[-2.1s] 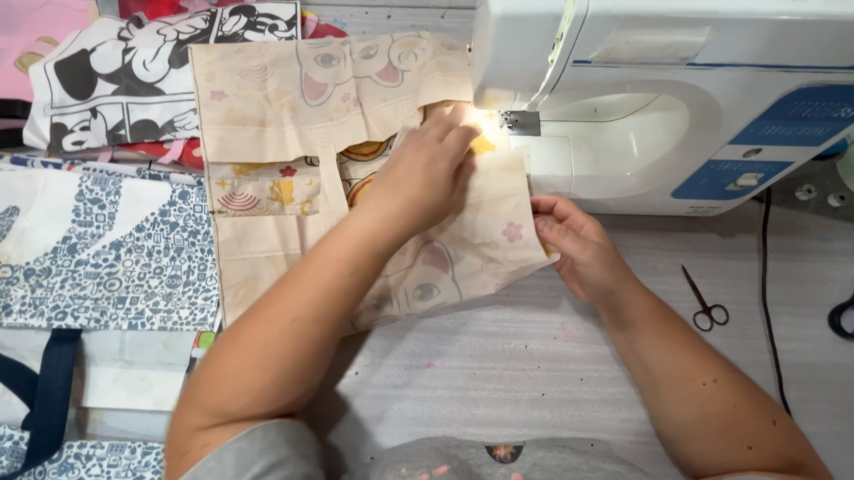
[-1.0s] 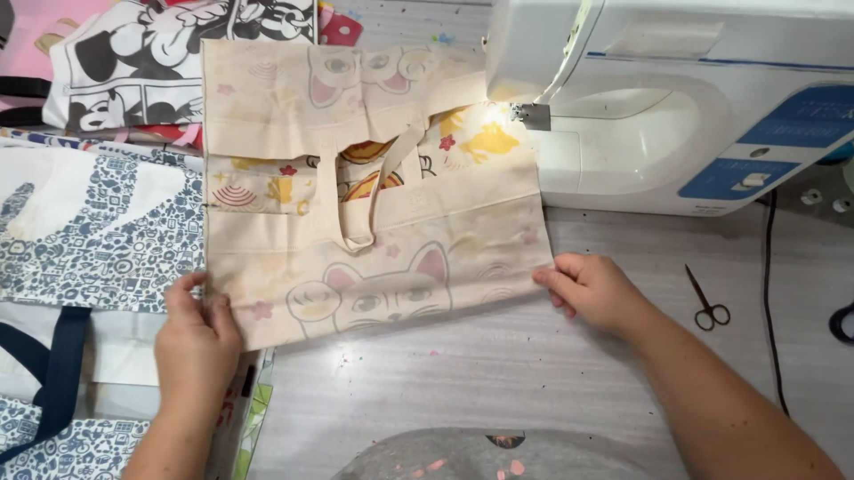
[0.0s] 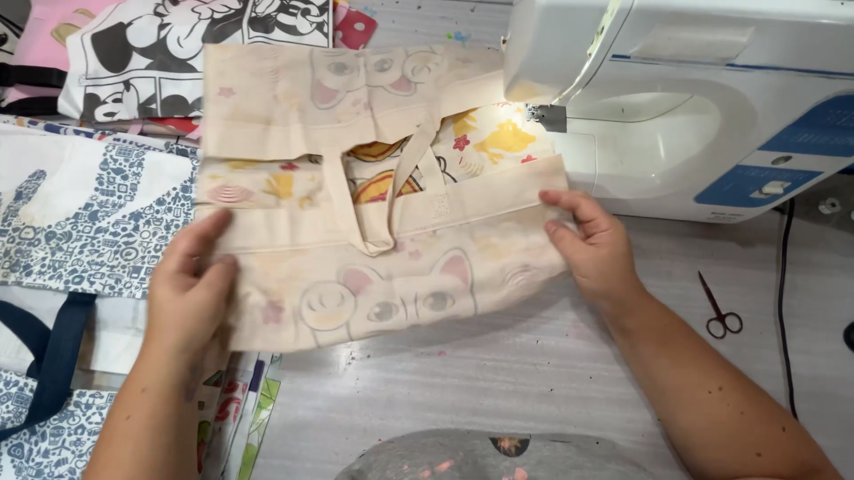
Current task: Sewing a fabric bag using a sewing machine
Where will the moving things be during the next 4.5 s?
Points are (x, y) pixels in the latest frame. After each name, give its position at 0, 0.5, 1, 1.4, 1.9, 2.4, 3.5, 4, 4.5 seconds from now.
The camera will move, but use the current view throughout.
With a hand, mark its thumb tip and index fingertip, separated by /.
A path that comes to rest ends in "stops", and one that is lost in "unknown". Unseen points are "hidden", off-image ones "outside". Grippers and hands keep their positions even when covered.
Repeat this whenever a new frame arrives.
beige lucky-cat print fabric bag: (382, 191) (378, 192) (382, 195) (384, 194) (382, 193) (380, 189) (356, 146) (365, 151) (368, 151)
left hand: (231, 265)/(225, 216) (222, 269)/(199, 223) (216, 276)/(191, 230) (241, 302)/(235, 261) (250, 322)/(228, 269) (233, 324)/(211, 265) (193, 236)/(187, 179) (461, 226)/(469, 220) (510, 197)/(522, 182)
right hand: (549, 225)/(544, 197) (545, 233)/(542, 196) (542, 231)/(545, 194) (533, 248)/(529, 219) (527, 254)/(529, 208) (560, 238)/(558, 210) (497, 255)/(497, 224) (502, 252)/(502, 226) (505, 248)/(504, 227)

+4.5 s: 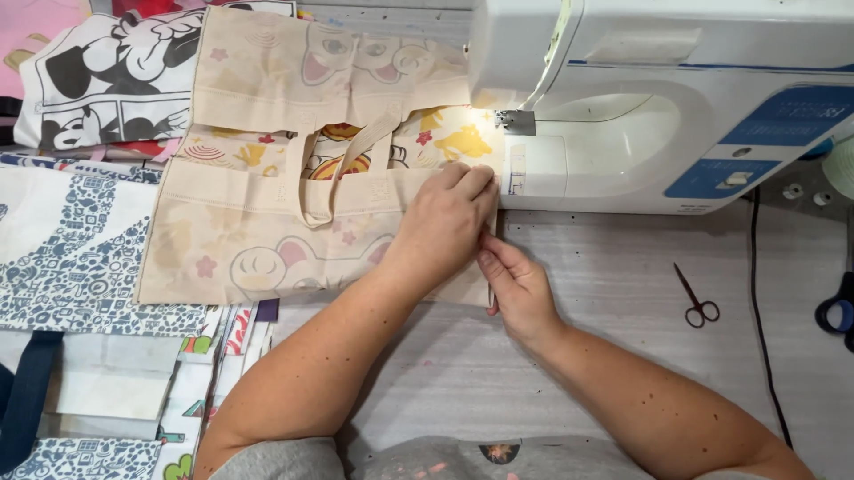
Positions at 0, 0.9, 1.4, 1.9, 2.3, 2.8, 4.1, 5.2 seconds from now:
left hand: (483, 204)/(494, 189) (486, 211)/(498, 183) (483, 211)/(495, 181) (479, 209)/(493, 178) (479, 206)/(493, 175) (480, 199)/(492, 170) (492, 187)/(491, 172) (486, 187)/(493, 152)
right hand: (484, 254)/(481, 233) (477, 272)/(471, 260) (475, 269)/(469, 259) (474, 265)/(467, 254) (473, 260)/(465, 250) (472, 256)/(464, 242) (471, 247)/(467, 237) (467, 286)/(448, 286)

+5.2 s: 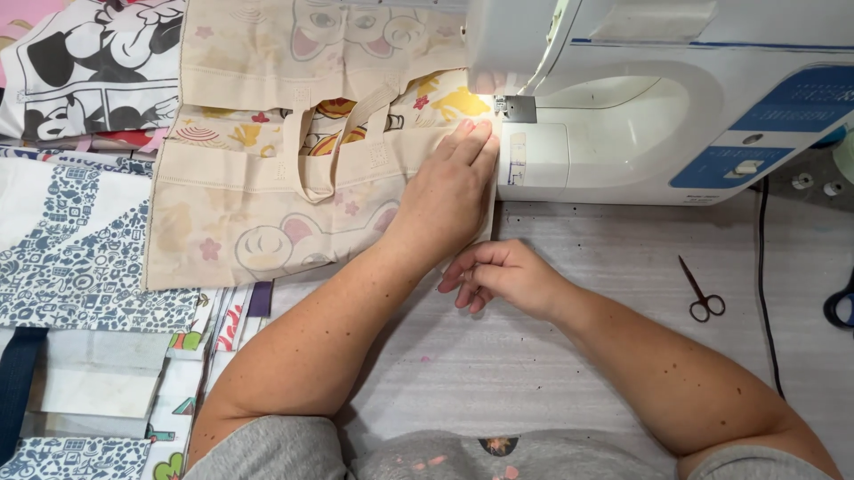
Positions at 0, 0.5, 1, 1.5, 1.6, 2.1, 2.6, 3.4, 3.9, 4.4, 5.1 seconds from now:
left hand: (486, 174)/(494, 138) (480, 175)/(496, 133) (494, 172)/(496, 132) (496, 170)/(497, 128) (495, 169)/(496, 126) (496, 166)/(496, 123) (498, 160)/(498, 117) (501, 153)/(501, 117) stops
right hand: (467, 276)/(447, 277) (468, 273)/(448, 274) (466, 269)/(447, 268) (467, 265)/(448, 266) (468, 264)/(448, 264) (468, 260)/(449, 261) (470, 258)/(451, 258) (473, 252)/(455, 253) (474, 251)/(454, 250) (519, 229)/(497, 220) (591, 16)/(567, 11)

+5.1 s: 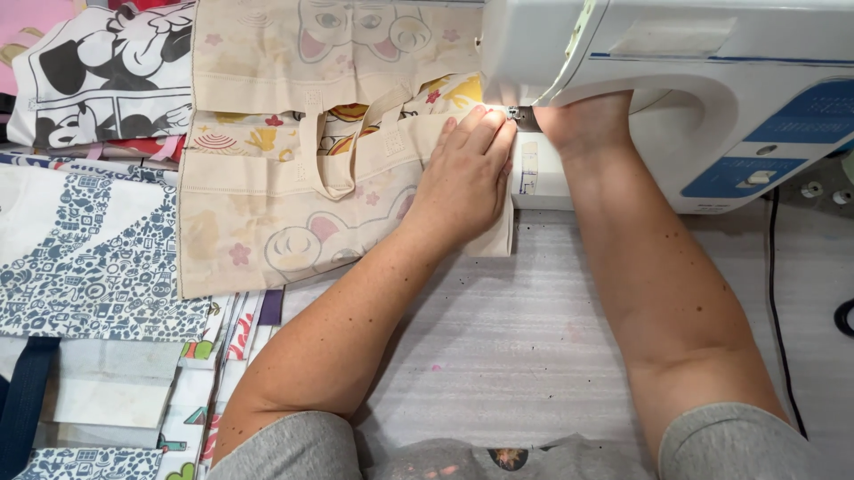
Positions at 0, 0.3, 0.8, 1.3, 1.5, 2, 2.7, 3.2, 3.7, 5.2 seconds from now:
right hand: (602, 25)/(577, 19) (592, 20)/(571, 21) (505, 239)/(503, 228) (746, 184)/(762, 178) (744, 192)/(758, 177) (743, 188)/(743, 192) (743, 189)/(742, 191) (743, 189)/(743, 187) (760, 184)/(769, 174) (749, 186)/(750, 193)

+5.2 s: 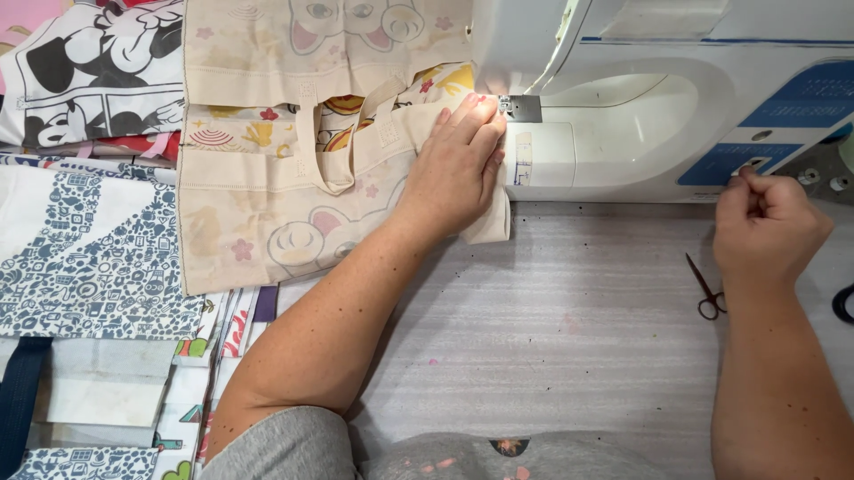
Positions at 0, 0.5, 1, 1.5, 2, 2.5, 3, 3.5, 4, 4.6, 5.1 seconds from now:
beige lucky-cat print fabric bag: (347, 136) (346, 138) (343, 139) (346, 140) (347, 140) (347, 141) (348, 144) (348, 140) (331, 119) stops
left hand: (498, 151)/(503, 126) (498, 153)/(502, 131) (496, 155)/(501, 131) (507, 157)/(503, 128) (508, 156)/(503, 129) (508, 155)/(504, 127) (359, 128)/(350, 113) (204, 254)/(187, 284) (124, 228)/(124, 245) (428, 189)/(436, 172) (497, 171)/(495, 130)
right hand: (742, 175)/(742, 182) (742, 176)/(743, 181) (716, 190)/(708, 198) (503, 251)/(497, 255) (494, 234)/(510, 245) (480, 232)/(490, 224) (488, 234)/(497, 235) (495, 229)/(498, 225) (487, 239)/(491, 246) stops

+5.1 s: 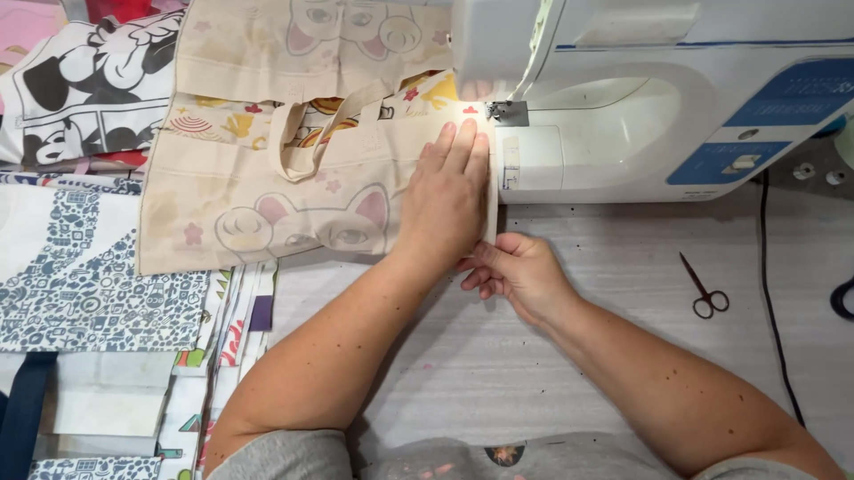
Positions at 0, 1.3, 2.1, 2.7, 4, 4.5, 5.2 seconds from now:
left hand: (484, 177)/(482, 137) (485, 173)/(482, 133) (485, 177)/(492, 144) (482, 181)/(492, 139) (476, 185)/(487, 149) (473, 198)/(488, 143) (466, 192)/(487, 140)
right hand: (474, 246)/(479, 256) (478, 236)/(477, 253) (477, 232)/(477, 242) (474, 231)/(471, 241) (472, 219)/(472, 233) (478, 217)/(474, 228) (478, 211)/(472, 233)

